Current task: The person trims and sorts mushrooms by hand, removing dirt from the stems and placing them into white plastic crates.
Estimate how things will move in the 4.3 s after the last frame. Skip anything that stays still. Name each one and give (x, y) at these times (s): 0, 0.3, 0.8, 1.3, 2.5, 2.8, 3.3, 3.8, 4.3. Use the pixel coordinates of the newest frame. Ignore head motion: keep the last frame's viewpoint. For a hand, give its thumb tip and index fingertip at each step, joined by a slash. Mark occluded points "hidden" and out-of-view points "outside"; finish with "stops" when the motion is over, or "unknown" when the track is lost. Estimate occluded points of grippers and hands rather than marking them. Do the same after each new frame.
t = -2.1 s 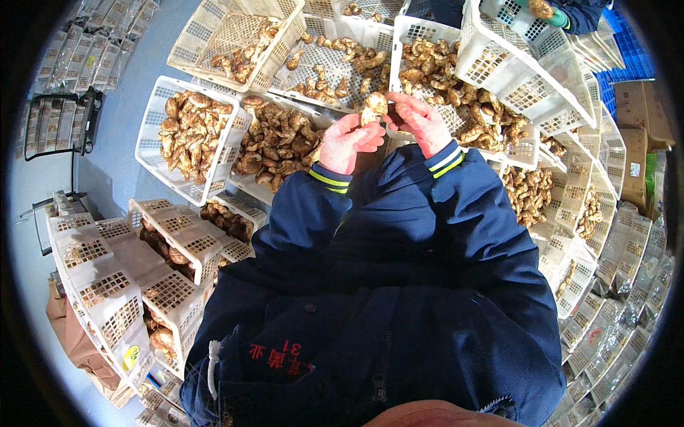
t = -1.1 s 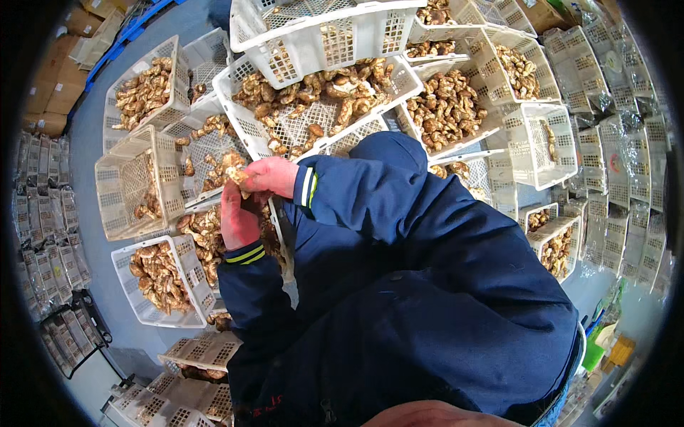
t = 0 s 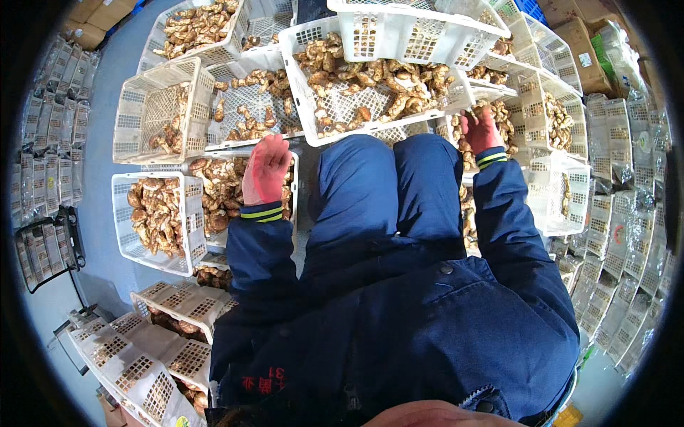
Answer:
mushroom with pale golden cap: hidden hidden hidden hidden hidden (347, 110) (288, 125) (260, 139) (153, 225)
left hand: (261, 148)/(270, 137) (272, 146)/(285, 139) (272, 153)/(282, 145) (292, 139)/(304, 136) (276, 145)/(285, 136) (277, 146)/(285, 137) (292, 144)/(309, 146) (266, 160)/(278, 151) (158, 222)/(165, 217)
right hand: (479, 109)/(467, 108) (411, 91)/(407, 77) (330, 112)/(325, 99) (318, 107)/(310, 96) (362, 105)/(370, 96) (354, 104)/(353, 97) (311, 119)/(294, 98) (304, 113)/(294, 115) (300, 122)/(296, 124)

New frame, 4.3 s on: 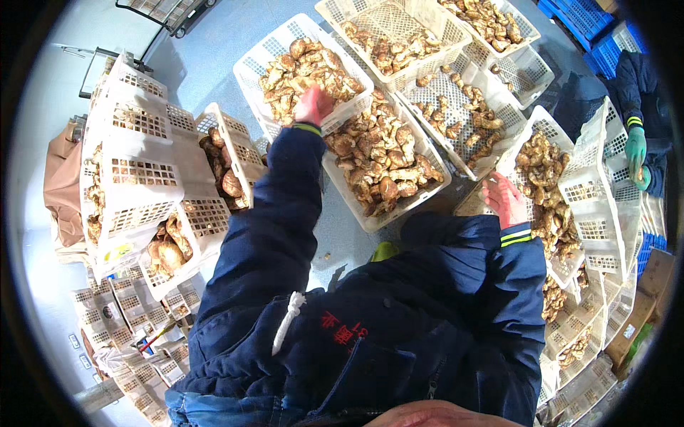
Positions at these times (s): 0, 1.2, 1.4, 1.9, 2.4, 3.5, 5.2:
slender mushroom with round brown cap: hidden (494, 182) (512, 186) (499, 178) (496, 175) (513, 171) hidden
left hand: (311, 90)/(318, 94) (472, 185)/(476, 187) (473, 185)/(478, 176) (491, 185)/(496, 187) (490, 185)/(496, 181) (490, 182)/(492, 181) (409, 88)/(408, 80)
right hand: (501, 179)/(492, 173) (495, 185)/(498, 179) (520, 188)/(515, 182) (532, 196)/(519, 187) (522, 192)/(511, 183) (512, 189)/(505, 173) (554, 231)/(560, 227)

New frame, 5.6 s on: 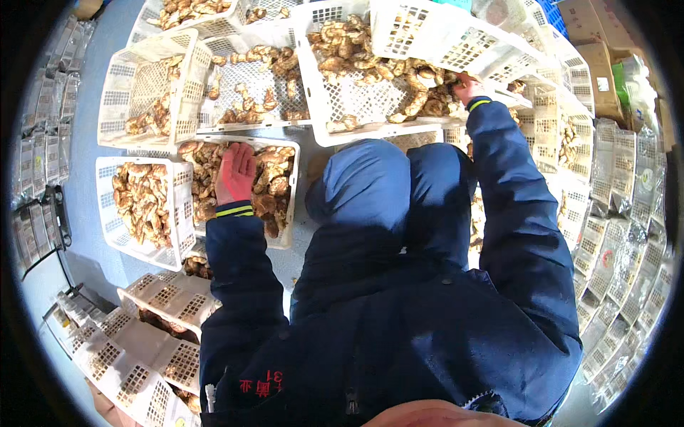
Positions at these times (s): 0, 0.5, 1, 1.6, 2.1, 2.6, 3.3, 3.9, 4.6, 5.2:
mushroom with broad cap and curved stem: hidden hidden (460, 92) (315, 104) (246, 137) (273, 137) (264, 145) (288, 140) (296, 120) (285, 142)
left hand: (226, 153)/(236, 145) (259, 158)/(273, 142) (265, 154)/(280, 141) (294, 144)/(307, 135) (251, 147)/(264, 142) (281, 160)/(292, 144) (271, 159)/(282, 158) (273, 159)/(289, 160) (248, 164)/(262, 160) (263, 170)/(263, 157)
right hand: (453, 87)/(456, 75) (431, 78)/(447, 69) (453, 93)/(460, 80) (364, 123)/(344, 110) (314, 112)/(302, 108) (290, 108)/(269, 113) (302, 103)/(292, 109) (298, 104)/(280, 120) (310, 100)/(294, 110) (293, 114)/(293, 119)

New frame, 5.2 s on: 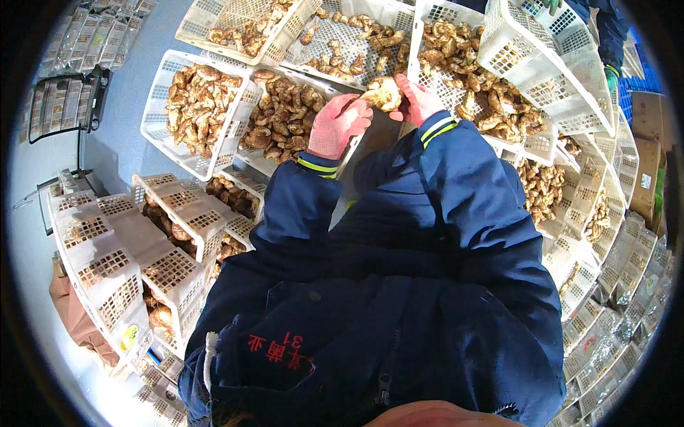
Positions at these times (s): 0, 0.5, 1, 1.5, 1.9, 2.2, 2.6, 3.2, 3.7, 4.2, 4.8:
mushroom with broad cap and curved stem: (383, 96) (381, 93) (375, 100) (193, 127) hidden hidden hidden hidden hidden hidden hidden
large mushroom with thick white stem: hidden hidden hidden hidden hidden hidden hidden (513, 113) (434, 67) (338, 73) (362, 76)
left hand: (358, 108)/(361, 99) (371, 114)/(370, 103) (361, 127)/(364, 119) (202, 132)/(201, 129) (177, 137)/(166, 145) (191, 128)/(184, 128) (303, 116)/(304, 110) (353, 112)/(357, 108) (402, 102)/(408, 95) (335, 84)/(357, 85) (360, 90)/(377, 93)
right hand: (397, 77)/(391, 83) (403, 72)/(391, 78) (404, 77)/(394, 76) (399, 80)/(391, 82) (401, 91)/(392, 91) (385, 87)/(377, 85) (509, 113)/(516, 107) (508, 117)/(512, 107) (459, 99)/(469, 86) (424, 91)/(420, 79) (418, 88)/(410, 82)

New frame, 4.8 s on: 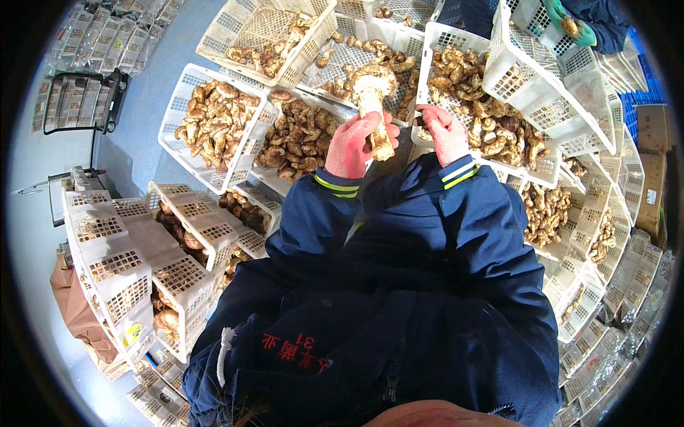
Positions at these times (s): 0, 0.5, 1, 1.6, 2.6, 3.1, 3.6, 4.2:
large mushroom with thick white stem: (373, 105) (376, 107) (322, 109) hidden hidden hidden hidden hidden
mushroom with wide flat cap: hidden hidden hidden hidden (452, 114) (410, 112) (422, 121) (404, 109)
left hand: (371, 118)/(386, 120) (376, 117)/(388, 122) (338, 124)/(338, 120) (257, 68)/(262, 68) (433, 142)/(428, 117) (409, 122)/(415, 132) (415, 132)/(426, 146) (400, 126)/(406, 136)
right hand: (426, 115)/(418, 109) (422, 119)/(415, 115) (422, 120)/(415, 114) (479, 124)/(477, 120) (469, 109)/(462, 101) (452, 93)/(442, 86) (430, 104)/(423, 97) (445, 94)/(430, 98)

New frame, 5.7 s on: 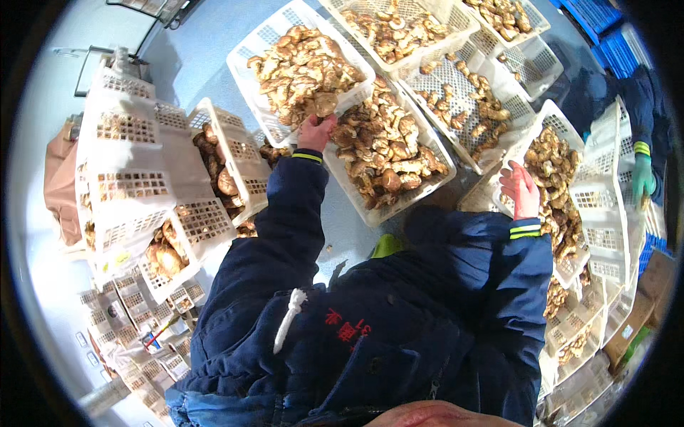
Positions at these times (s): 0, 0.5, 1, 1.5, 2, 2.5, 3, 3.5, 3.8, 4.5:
mushroom with wide flat cap: (323, 107) (478, 142) (488, 149) (494, 151) (495, 151) (484, 146) (477, 151) (475, 151) (470, 150) (397, 139)
left hand: (334, 118)/(333, 115) (475, 170)/(465, 142) (473, 177)/(470, 154) (479, 181)/(474, 162) (482, 181)/(475, 160) (465, 164)/(461, 147) (469, 167)/(470, 164) (465, 167)/(466, 163) (460, 165)/(462, 159) (396, 148)/(398, 147)
right hand: (514, 170)/(509, 162) (476, 156)/(475, 140) (487, 157)/(484, 143) (490, 159)/(486, 145) (494, 162)/(484, 147) (491, 157)/(482, 138) (492, 156)/(481, 136) (490, 157)/(480, 135) (482, 161)/(474, 137) (470, 158)/(465, 150)

